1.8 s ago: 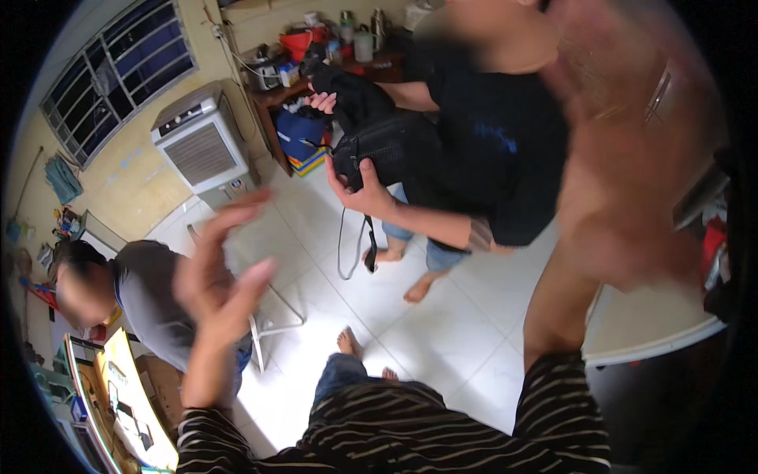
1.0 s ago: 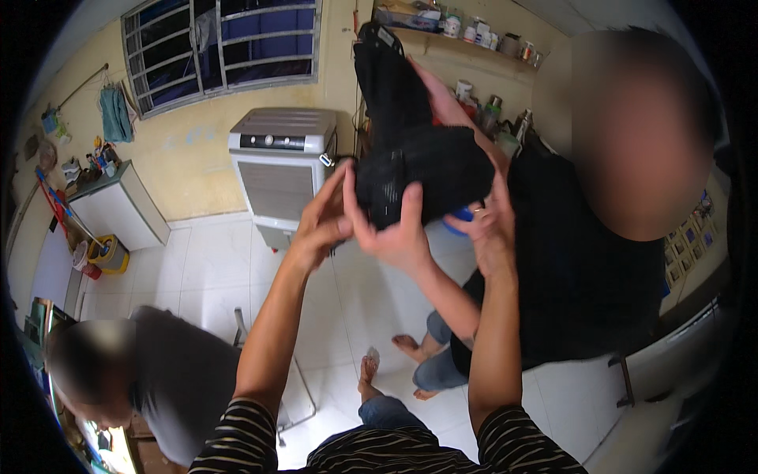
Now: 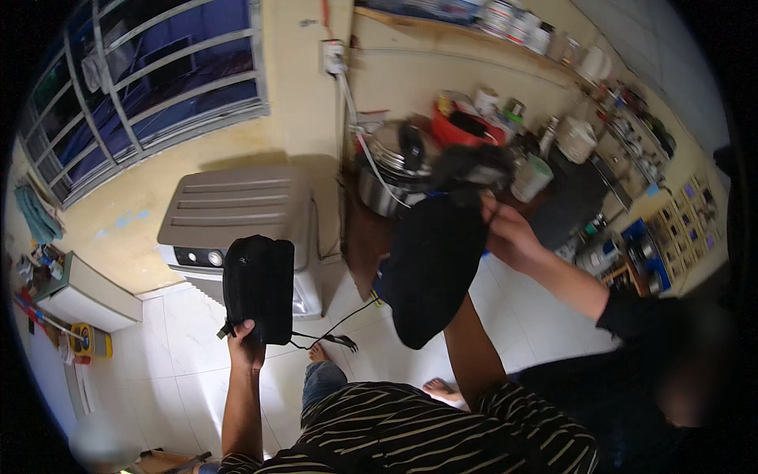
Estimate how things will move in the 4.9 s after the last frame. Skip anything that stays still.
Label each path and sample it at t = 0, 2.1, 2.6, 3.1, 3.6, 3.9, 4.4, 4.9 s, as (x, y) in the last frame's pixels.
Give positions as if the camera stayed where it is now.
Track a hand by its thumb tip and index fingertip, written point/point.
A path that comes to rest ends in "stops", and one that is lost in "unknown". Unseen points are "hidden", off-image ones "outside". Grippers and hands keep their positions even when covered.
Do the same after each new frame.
black zippered waist pouch: (261, 288) (194, 163) (195, 152) (202, 148) (193, 146) (200, 149) (192, 143) (199, 129)
black cap with attached camera: (436, 261) (282, 143) stops
left hand: (249, 325)/(244, 299) (223, 205)/(201, 196) (225, 196)/(203, 187) (222, 193)/(204, 195) (211, 192)/(193, 195) (229, 205)/(204, 200) (214, 201)/(200, 201) (217, 140)/(196, 139)
right hand: (431, 243)/(419, 222) (207, 186)/(215, 177) (211, 175)/(216, 165) (222, 131)/(228, 132) (221, 167)/(205, 156) (229, 176)/(216, 174) (221, 165)/(215, 159) (233, 147)/(231, 125)

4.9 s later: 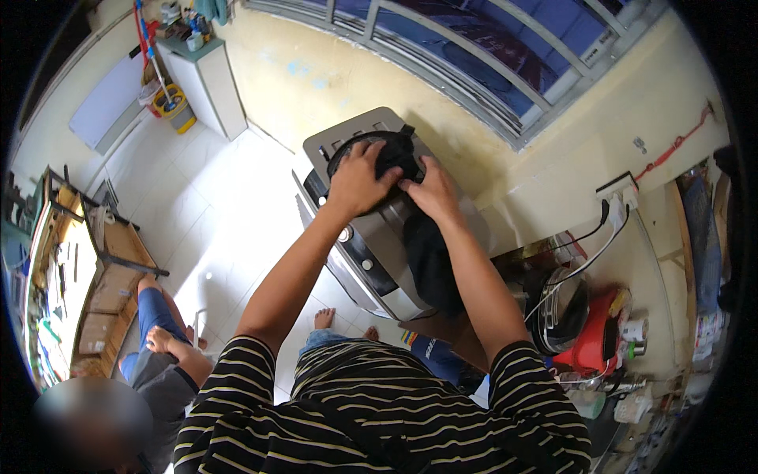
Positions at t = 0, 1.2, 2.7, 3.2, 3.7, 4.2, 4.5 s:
black zippered waist pouch: (385, 160) (386, 179) (378, 183) (371, 170) stops
black cap with attached camera: (429, 255) (429, 255) (429, 255) (442, 261) (439, 237) (438, 221) (438, 221)
black rectangular power bank: hidden (363, 144) (397, 158) (390, 143) (384, 97) (397, 199) (467, 251)
left hand: (395, 170)/(381, 142) (387, 181)/(374, 171) (401, 173)/(380, 147) (400, 158)/(379, 132) (392, 78)/(384, 86) (401, 182)/(401, 174) (466, 273)/(468, 229)
right hand: (406, 178)/(425, 152) (411, 174)/(417, 172) (421, 132)/(420, 139) (450, 273)/(465, 250) (468, 238)/(468, 235) (489, 232)/(498, 229) (521, 245)/(537, 241)

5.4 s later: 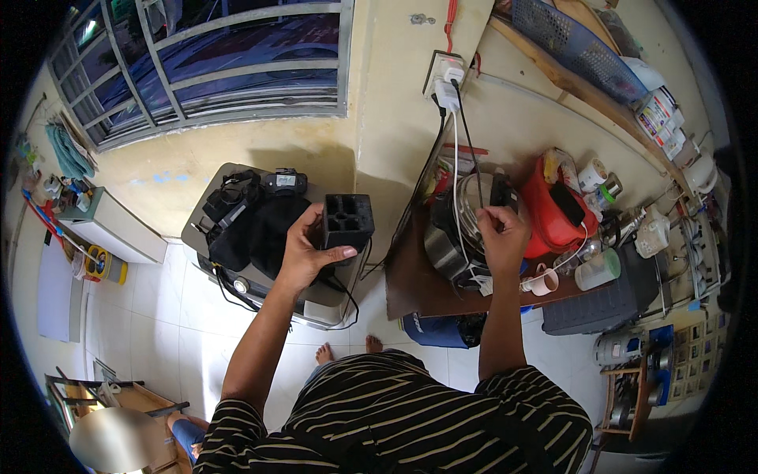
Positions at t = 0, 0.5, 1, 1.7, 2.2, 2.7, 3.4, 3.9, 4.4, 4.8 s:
black rectangular power bank: (346, 231) (334, 238) (325, 282) (329, 273) (327, 279) (330, 282) (360, 345) (441, 165) outside (573, 9)
black charging cable: (471, 148) (453, 177) (439, 200) (436, 197) (434, 179) (417, 135) (377, 162) outside outside outside
left hand: (358, 254)/(343, 211) (344, 261)/(334, 219) (335, 300)/(335, 256) (345, 273)/(346, 245) (333, 259)/(346, 255) (308, 231)/(364, 254) (342, 331)/(381, 323) (403, 182)/(419, 119) outside outside
right hand: (474, 219)/(475, 216) (384, 348)/(378, 342) (358, 223)/(358, 209) (352, 213)/(353, 206) (349, 212)/(354, 209) (345, 211)/(347, 212) (344, 294)/(353, 291) (463, 258)/(463, 151) (604, 40)/outside (596, 37)/(588, 17)

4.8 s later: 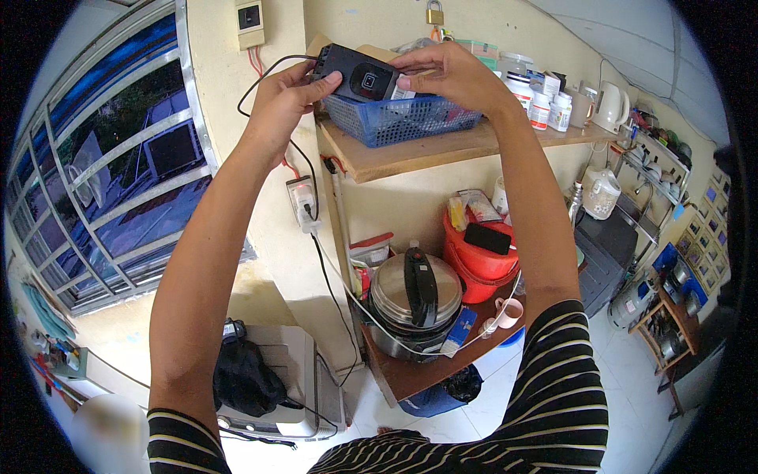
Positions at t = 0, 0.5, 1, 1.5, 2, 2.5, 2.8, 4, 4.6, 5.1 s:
black rectangular power bank: (365, 77) (351, 65) stops
black charging cable: (240, 107) (262, 116) (283, 126) stops
left hand: (340, 76)/(327, 67) (192, 254)/(188, 222) (190, 366)/(168, 358) (181, 344)/(189, 350) (210, 362)/(194, 356) (182, 379)/(174, 378) (190, 377)/(182, 380) (207, 409)/(197, 401) (197, 400)/(186, 395) (204, 344)/(196, 338)
right hand: (402, 86)/(392, 67) (519, 182)/(499, 177) (215, 340)/(221, 337) (211, 334)/(211, 326) (209, 328)/(209, 325) (203, 328)/(203, 326) (206, 332)/(209, 329) (189, 380)/(184, 376) (201, 346)/(200, 342) (216, 327)/(215, 322)

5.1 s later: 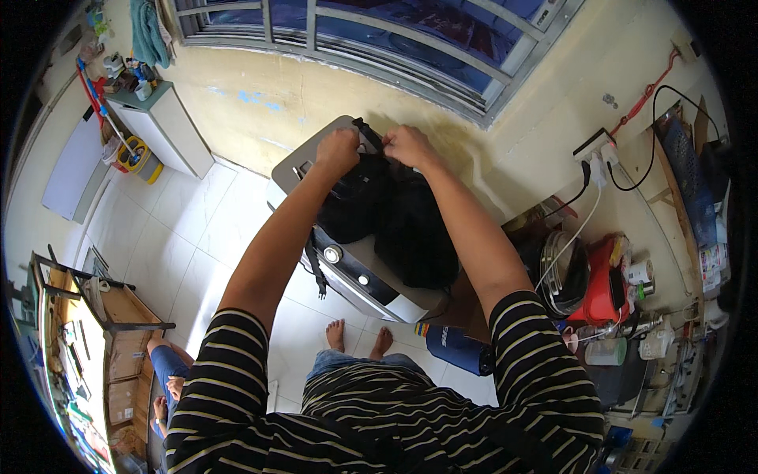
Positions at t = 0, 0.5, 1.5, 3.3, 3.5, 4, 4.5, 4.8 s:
black cap with attached camera: (416, 239) (416, 239) (416, 239) (415, 213) (421, 217) hidden hidden hidden
left hand: (359, 155)/(353, 143) (363, 157)/(360, 151) (371, 150)/(372, 150) outside outside outside unknown
right hand: (388, 150)/(388, 144) (366, 179)/(359, 170) (385, 159)/(391, 160) (440, 186)/(448, 181) (427, 226)/(440, 202) outside unknown

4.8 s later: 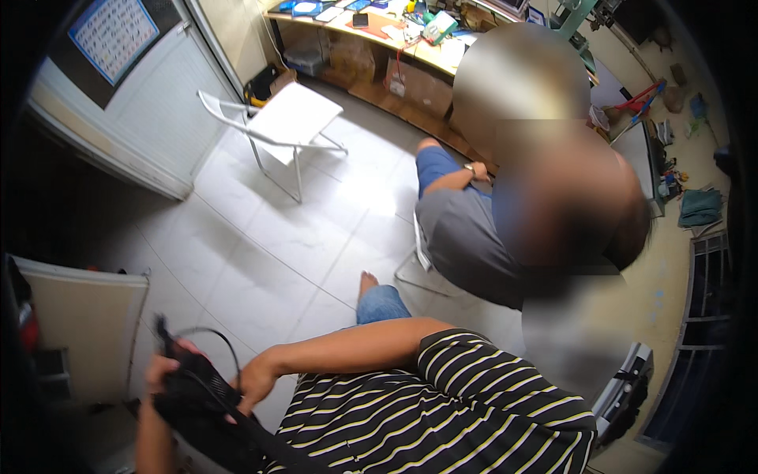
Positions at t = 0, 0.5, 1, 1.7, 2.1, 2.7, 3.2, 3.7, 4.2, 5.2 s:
black smartphone: (360, 20) (360, 20) (360, 20) (360, 20) (360, 20) (360, 20) (360, 20) (360, 20) (367, 19) (368, 7)
left hand: (175, 367)/(194, 361) (244, 296)/(252, 302) (202, 162)/(205, 166) (256, 118)/(252, 127) (322, 71)/(322, 71) (308, 86)/(310, 84) (309, 85)/(308, 83) (334, 38)/(340, 36) (357, 29)/(376, 25) (366, 15)/(374, 2)
right hand: (247, 426)/(226, 405) (216, 151)/(213, 148) (342, 116)/(343, 119) (388, 110)/(397, 122) (348, 105)/(351, 112) outside outside (380, 3)/(384, 3) (425, 34)/(428, 37) (420, 19)/(425, 20)

